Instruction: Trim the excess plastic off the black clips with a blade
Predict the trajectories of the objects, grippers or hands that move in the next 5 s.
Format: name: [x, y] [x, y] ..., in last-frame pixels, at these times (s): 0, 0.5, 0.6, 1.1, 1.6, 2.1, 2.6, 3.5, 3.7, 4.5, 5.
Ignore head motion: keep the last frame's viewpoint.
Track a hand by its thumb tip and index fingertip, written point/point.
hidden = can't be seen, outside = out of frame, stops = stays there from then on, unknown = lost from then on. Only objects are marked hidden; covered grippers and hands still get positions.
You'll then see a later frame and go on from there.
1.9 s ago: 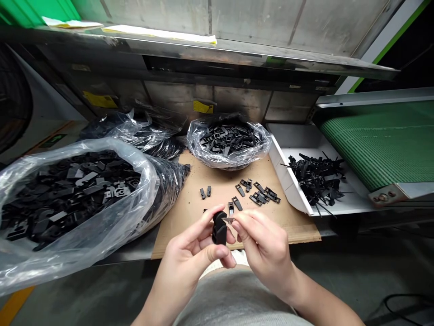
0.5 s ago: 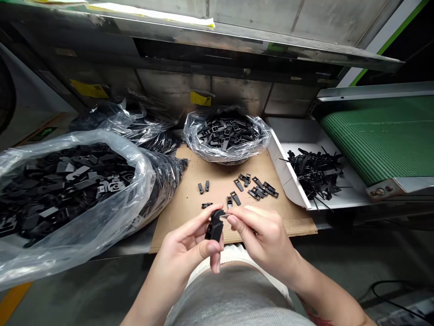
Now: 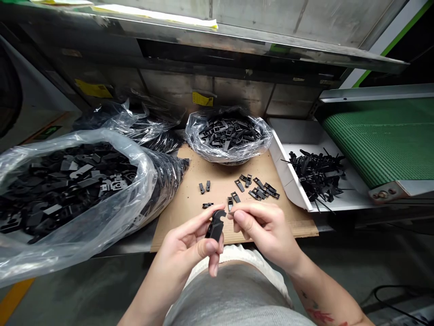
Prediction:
utility knife: [243, 217] [240, 229] [236, 233] [251, 214] [237, 226] [250, 223] [246, 224] [247, 212] [252, 219] [247, 255] [253, 252]
black hooked plastic clip: [215, 226] [19, 170] hidden hidden hidden hidden hidden hidden hidden hidden hidden
black hooked plastic clip: [207, 206] [207, 206] [207, 206] [213, 202] [213, 220] [216, 221] [216, 220] [222, 209] [218, 209] [204, 211] [207, 215]
left hand: [221, 234]/[224, 203] [60, 177]/[33, 139] [93, 179]/[73, 146] [216, 203]/[216, 200] [214, 224]/[219, 213] [217, 225]/[221, 213] [216, 225]/[222, 212] [223, 211]/[222, 197] [219, 212]/[220, 204] [209, 212]/[208, 204] [211, 218]/[212, 209]
right hand: [231, 216]/[225, 223] [227, 205]/[223, 203] [227, 211]/[224, 210] [246, 216]/[240, 212] [237, 229]/[225, 220] [250, 217]/[239, 224] [232, 217]/[236, 236] [244, 213]/[237, 219] [247, 216]/[244, 230] [250, 273]/[234, 243] [252, 250]/[238, 233]

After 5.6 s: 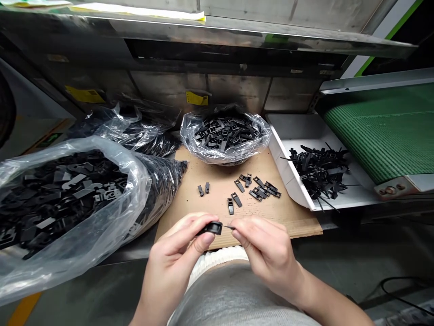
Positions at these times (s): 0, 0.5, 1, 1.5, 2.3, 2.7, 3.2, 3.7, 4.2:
utility knife: [243, 232] [251, 235] [249, 239] [256, 265] [255, 234] [251, 225] [249, 234] [253, 221] [252, 238]
black hooked plastic clip: [212, 228] [217, 226] [214, 229] [217, 234] [217, 230] [218, 233] [224, 234] [220, 235] [221, 245]
left hand: [214, 230]/[221, 223] [218, 228]/[223, 221] [211, 235]/[222, 226] [212, 239]/[223, 230] [218, 234]/[222, 226] [218, 237]/[224, 229] [210, 237]/[230, 228] [207, 237]/[223, 226] [210, 243]/[225, 233]
right hand: [237, 234]/[225, 235] [235, 231]/[232, 245] [231, 236]/[236, 254] [237, 258]/[234, 278] [240, 238]/[226, 227] [251, 225]/[236, 218] [241, 229]/[235, 240] [240, 225]/[231, 229] [244, 247]/[227, 239]

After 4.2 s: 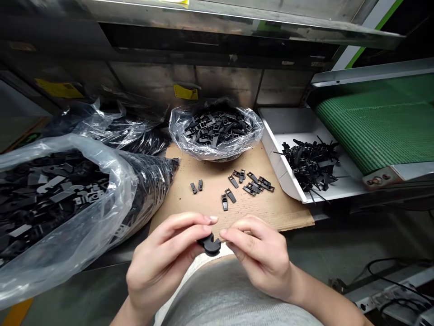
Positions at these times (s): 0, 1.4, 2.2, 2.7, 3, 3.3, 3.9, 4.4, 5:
utility knife: [241, 235] [267, 245] [253, 233] [260, 231] [259, 232] [258, 232] [264, 224] [240, 219] [241, 245]
black slotted plastic clip: [224, 202] [225, 202] [208, 231] [213, 229] [210, 232] [209, 231] [212, 236] [218, 239] [206, 228]
left hand: [199, 242]/[212, 232] [225, 198]/[222, 191] [213, 228]/[217, 226] [215, 235]/[215, 231] [210, 239]/[210, 235] [211, 235]/[211, 232] [211, 241]/[212, 237] [215, 239]/[221, 234] [213, 214]/[217, 213]
right hand: [234, 245]/[215, 238] [265, 214]/[260, 215] [241, 230]/[227, 223] [239, 231]/[228, 220] [236, 232]/[227, 224] [237, 233]/[227, 223] [246, 213]/[238, 208] [223, 221]/[227, 234] [219, 243]/[212, 237]

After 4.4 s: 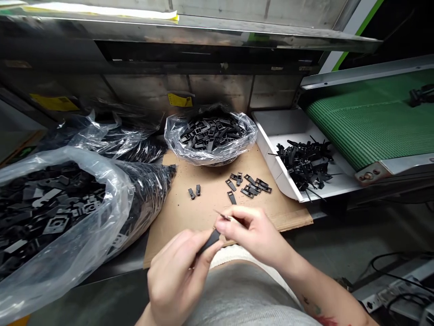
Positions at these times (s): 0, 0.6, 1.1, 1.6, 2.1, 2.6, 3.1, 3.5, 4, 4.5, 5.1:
utility knife: [236, 222] [238, 247] [248, 236] [242, 243] [244, 240] [247, 227] [243, 234] [243, 238] [239, 235] [243, 249] [235, 228]
black slotted plastic clip: [210, 241] [205, 227] [206, 234] [201, 234] [204, 233] [208, 234] [205, 231] [205, 238] [208, 245] [209, 243] [220, 247]
left hand: [212, 243]/[217, 237] [209, 219]/[214, 217] [205, 230]/[216, 226] [198, 240]/[205, 228] [202, 240]/[207, 228] [206, 240]/[215, 230] [204, 240]/[214, 227] [203, 230]/[212, 244] [208, 236]/[215, 254] [207, 233]/[217, 251] [219, 240]/[224, 265]
right hand: [219, 224]/[224, 237] [216, 247]/[210, 241] [236, 243]/[230, 222] [230, 247]/[218, 235] [231, 244]/[219, 233] [236, 228]/[224, 220] [226, 234]/[216, 225] [232, 236]/[219, 235] [228, 230]/[220, 232] [230, 248]/[220, 250] [221, 229]/[221, 227]

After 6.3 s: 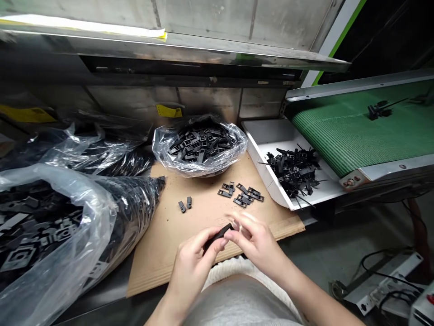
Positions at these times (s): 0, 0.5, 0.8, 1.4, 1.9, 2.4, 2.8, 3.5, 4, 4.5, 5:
utility knife: [237, 225] [257, 244] [257, 244] [271, 219] [236, 220] [245, 227] [240, 231] [242, 240] [245, 239] [243, 233] [247, 251]
black slotted plastic clip: [217, 237] [212, 242] [214, 242] [218, 246] [213, 243] [209, 233] [206, 230] [207, 242] [210, 240] [210, 246] [212, 255]
left hand: [223, 239]/[226, 235] [210, 249]/[216, 239] [211, 250]/[218, 239] [213, 251]/[219, 242] [213, 247]/[220, 237] [206, 228]/[208, 216] [203, 231]/[213, 229] [202, 251]/[211, 236] [203, 250]/[211, 232] [209, 244]/[219, 248] [211, 250]/[216, 269]
right hand: [229, 232]/[224, 222] [236, 243]/[226, 231] [237, 242]/[227, 232] [252, 215]/[242, 210] [222, 227]/[228, 242] [221, 236]/[220, 242] [235, 229]/[224, 223] [227, 237]/[219, 239] [224, 244]/[218, 246] [235, 231]/[224, 234] [227, 254]/[220, 260]

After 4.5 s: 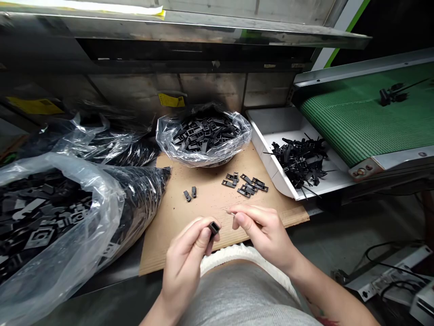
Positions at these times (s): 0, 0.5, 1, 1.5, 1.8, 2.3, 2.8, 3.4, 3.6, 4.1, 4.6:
utility knife: [245, 218] [249, 235] [242, 206] [254, 218] [250, 224] [248, 215] [252, 222] [265, 230] [266, 231] [272, 207] [246, 213]
black slotted plastic clip: [212, 230] [214, 239] [229, 241] hidden hidden hidden hidden hidden hidden hidden hidden
black slotted plastic clip: [229, 184] [229, 184] [229, 184] [229, 184] [233, 189] [228, 215] [218, 215] [219, 223] [219, 225] [222, 229] [221, 234]
left hand: [211, 228]/[221, 232] [213, 233]/[219, 251] [224, 224]/[227, 243] [210, 175]/[208, 173] [234, 186]/[232, 180] [226, 214]/[228, 198] [222, 220]/[216, 212] [225, 233]/[222, 228] [224, 233]/[222, 229] [226, 239]/[224, 236] [226, 239]/[224, 238]
right hand: [237, 216]/[226, 220] [229, 237]/[222, 243] [228, 212]/[232, 217] [244, 220]/[245, 227] [238, 222]/[240, 232] [228, 217]/[234, 232] [243, 221]/[234, 214] [236, 229]/[231, 222] [237, 231]/[231, 227] [258, 203]/[248, 201] [230, 211]/[231, 223]

